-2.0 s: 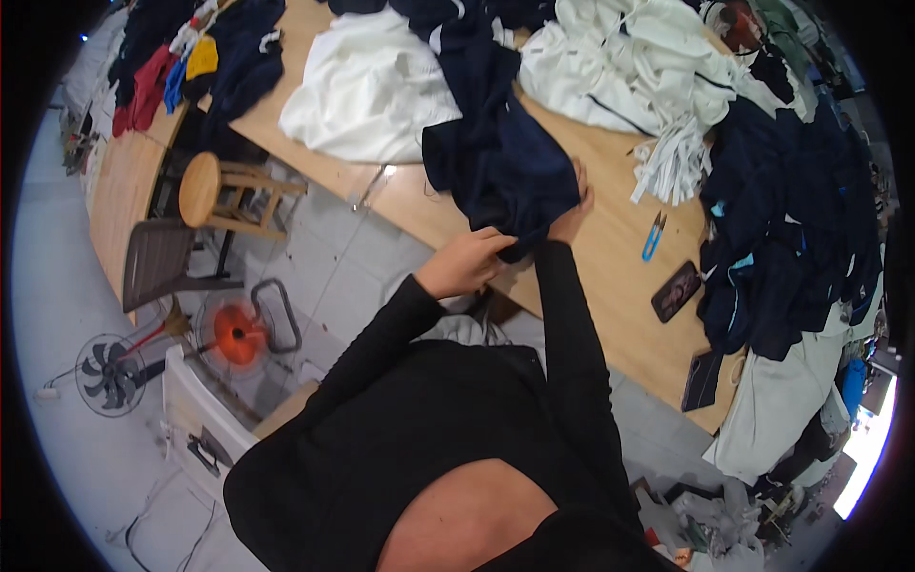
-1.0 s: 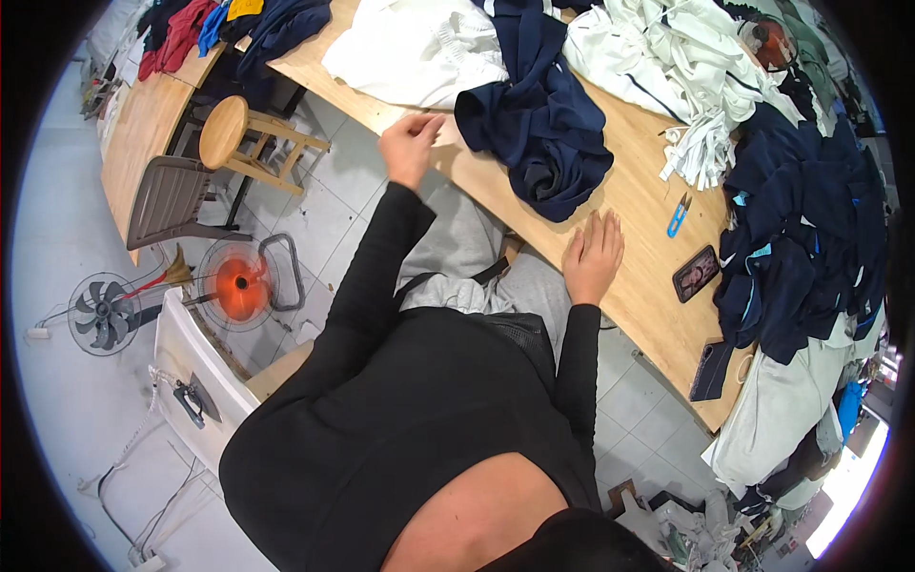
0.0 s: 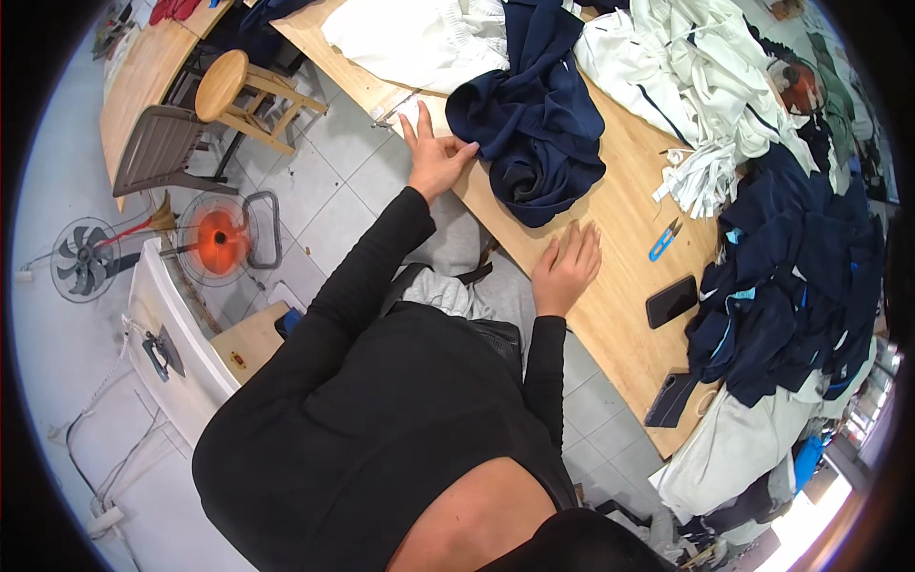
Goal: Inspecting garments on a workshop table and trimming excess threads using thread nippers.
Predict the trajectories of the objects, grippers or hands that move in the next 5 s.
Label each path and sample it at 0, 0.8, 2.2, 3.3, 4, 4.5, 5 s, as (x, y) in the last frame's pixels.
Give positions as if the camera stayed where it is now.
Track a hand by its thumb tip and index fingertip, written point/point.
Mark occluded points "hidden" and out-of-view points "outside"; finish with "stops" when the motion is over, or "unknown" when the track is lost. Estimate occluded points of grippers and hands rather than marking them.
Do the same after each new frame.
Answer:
left hand: (476, 147)/(466, 147) (446, 153)/(445, 162) (457, 184)/(452, 181) (454, 185)/(446, 183) (462, 181)/(455, 177) stops

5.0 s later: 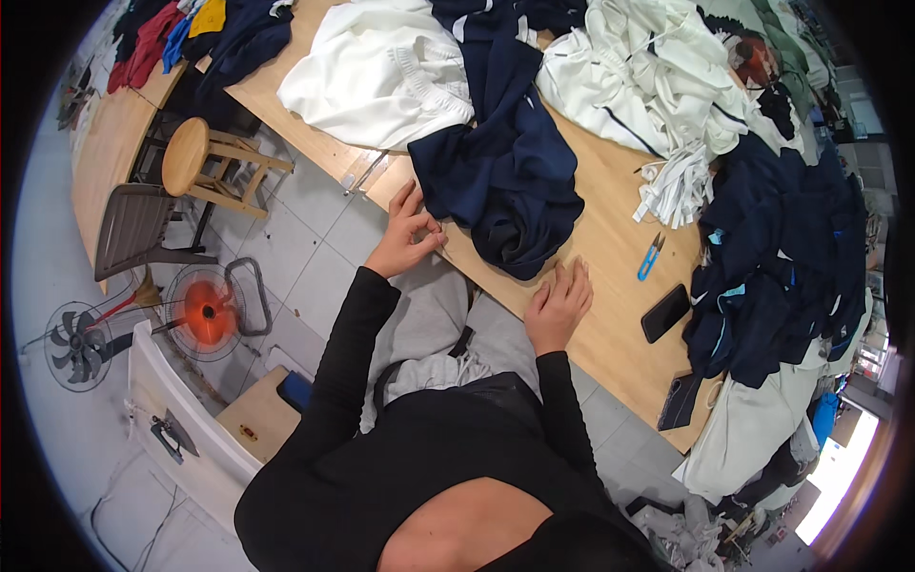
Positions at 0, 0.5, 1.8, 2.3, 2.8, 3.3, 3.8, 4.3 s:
navy blue garment: (505, 174) (505, 174) (499, 193) (495, 196) (493, 195) (494, 201) stops
blue thread nippers: (650, 256) (650, 256) (653, 252) (620, 274) (598, 275) (591, 279) (485, 291) (480, 278)
left hand: (443, 240)/(435, 236) (439, 243)/(429, 240) (456, 288)/(451, 292) (457, 277)/(453, 281) (452, 283)/(450, 285) (451, 289)/(448, 288) stops
right hand: (548, 285)/(562, 264) (547, 290)/(561, 268) (628, 259)/(656, 249) (630, 278)/(631, 277) (589, 279)/(606, 278) (588, 292)/(585, 275) (478, 293)/(492, 277) (478, 280)/(490, 264)

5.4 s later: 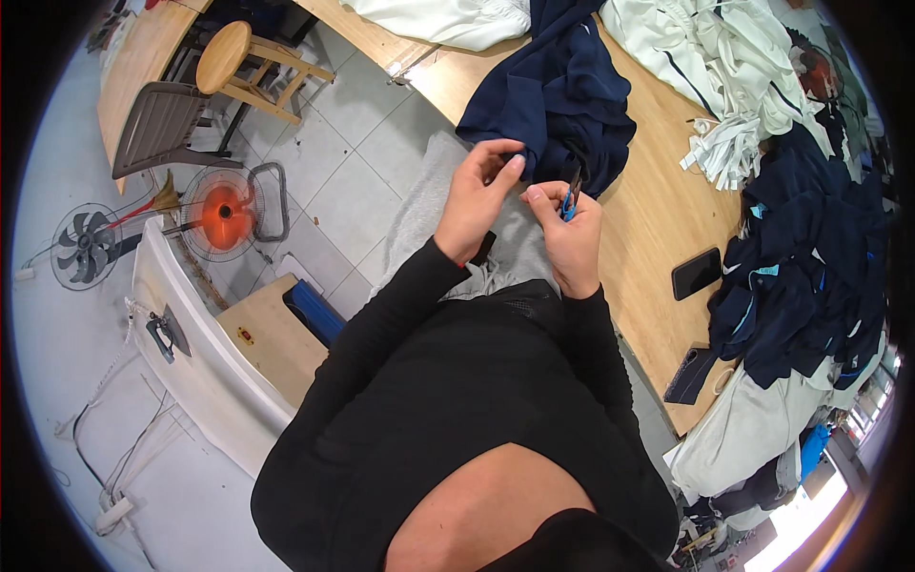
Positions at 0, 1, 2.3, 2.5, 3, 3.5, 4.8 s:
navy blue garment: (558, 103) (583, 134) (594, 128) (588, 124) stops
blue thread nippers: (570, 200) (629, 243) (619, 266) (610, 290) (617, 244) (603, 243) (671, 251)
left hand: (520, 162)/(517, 149) (540, 226)/(548, 149) (543, 231)/(559, 151) (533, 212)/(538, 133) (541, 232)/(561, 154) (538, 239)/(564, 162) (524, 203)/(533, 131)
right hand: (532, 189)/(526, 194) (600, 240)/(633, 222) (559, 239)/(602, 212) (581, 259)/(592, 250) (584, 248)/(625, 220) (578, 250)/(616, 223) (644, 215)/(656, 209)

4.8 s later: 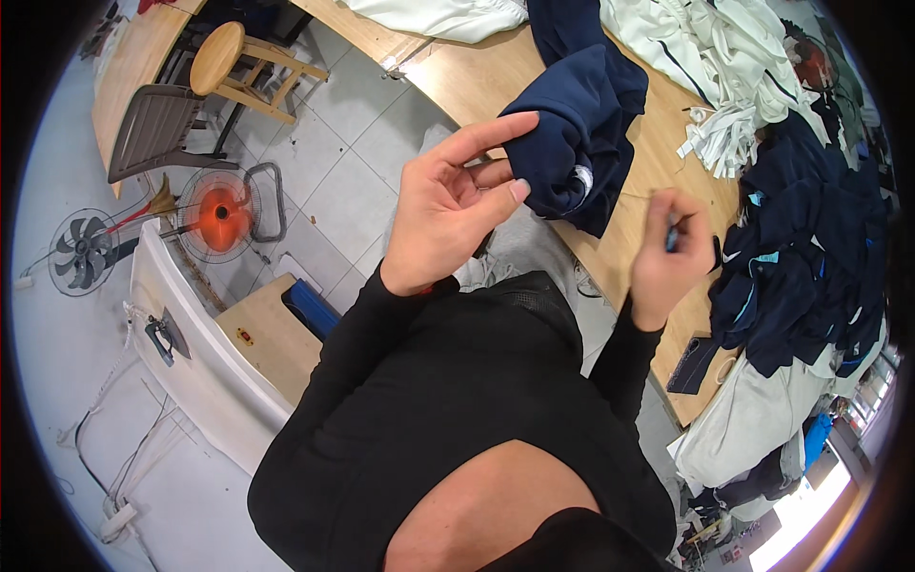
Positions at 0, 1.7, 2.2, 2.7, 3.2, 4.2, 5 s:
blue thread nippers: (672, 236) (632, 234) (651, 210) (662, 206) (650, 242) (612, 238) (652, 221)
left hand: (522, 188)/(530, 116) (537, 212)/(557, 140) (533, 202)/(547, 130) (522, 186)/(534, 121) unknown
right hand: (644, 201)/(655, 193) (589, 218)/(623, 208) (613, 189)/(620, 184) (615, 190)/(620, 181) (600, 208)/(611, 198) (569, 207)/(582, 185) (625, 214)/(619, 182)

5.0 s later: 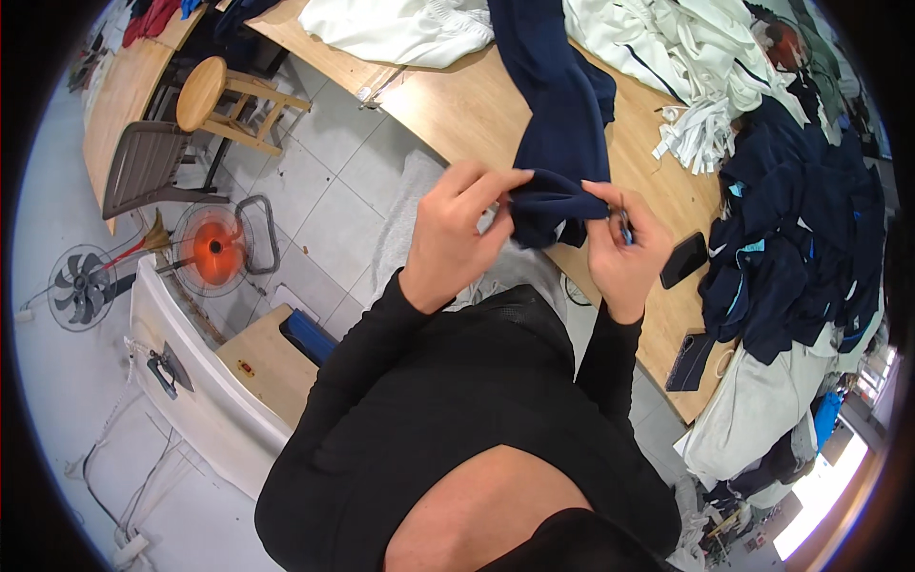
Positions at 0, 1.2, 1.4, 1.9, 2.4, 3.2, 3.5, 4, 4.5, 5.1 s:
navy blue garment: (563, 132) (563, 133) (555, 129) (543, 137) (544, 133) (536, 131) (538, 133) (539, 133) (544, 130) (546, 123)
blue thread nippers: (625, 226) (612, 233) (579, 228) (601, 276) (601, 252) (604, 229) (614, 231) (600, 240) (609, 261) (565, 249)
left hand: (507, 202)/(522, 164) (568, 236)/(594, 265) (558, 230)/(585, 237) (496, 169)/(481, 123) (517, 191)/(475, 129) (478, 159)/(391, 132) (485, 186)/(406, 154) (497, 193)/(481, 146) (506, 201)/(502, 166) (512, 216)/(513, 181)
right hand: (598, 222)/(589, 192) (602, 231)/(607, 188) (600, 236)/(587, 189) (580, 271)/(579, 245) (566, 236)/(569, 233) (579, 209)/(567, 206) (590, 207)/(567, 207) (574, 212)/(553, 211) (560, 216)/(583, 214) (533, 215)/(571, 205)

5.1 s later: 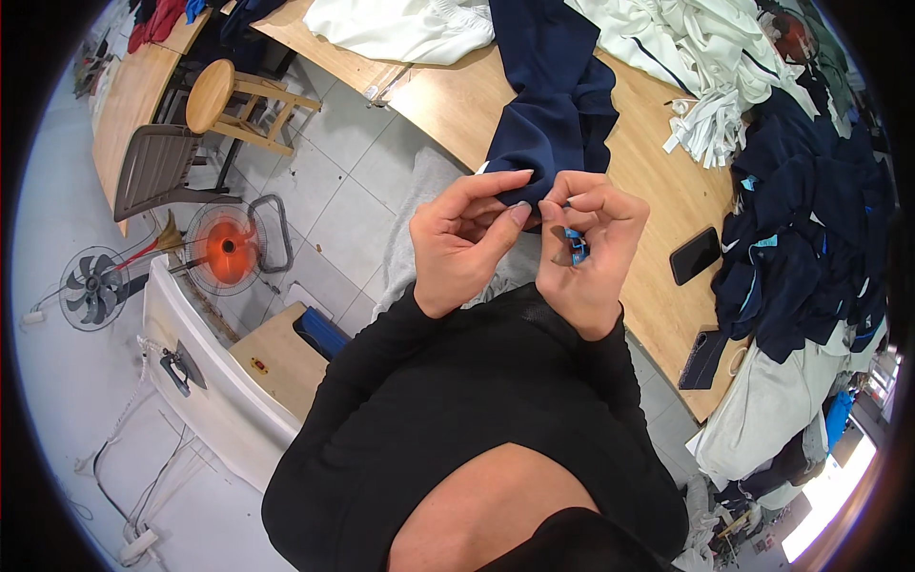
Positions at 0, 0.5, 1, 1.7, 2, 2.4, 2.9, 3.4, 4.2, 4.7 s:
blue thread nippers: (573, 245) (599, 264) (582, 275) (579, 219) (573, 221) (572, 221) (572, 222) (597, 240) (551, 290) (595, 217)
left hand: (520, 212)/(520, 176) (507, 208)/(512, 173) (502, 204)/(502, 168) (514, 212)/(511, 168) (511, 213)/(508, 168) (516, 214)/(514, 170) (514, 214)/(513, 170) (515, 212)/(515, 169) (528, 216)/(523, 186) (521, 218)/(510, 201)
right hand: (541, 210)/(578, 200) (551, 219)/(589, 209) (538, 240)/(561, 229) (544, 221)/(583, 201) (546, 223)/(579, 208) (545, 222)/(576, 208) (544, 220)/(574, 208) (543, 226)/(576, 180) (551, 262)/(530, 241) (574, 215)/(597, 195)

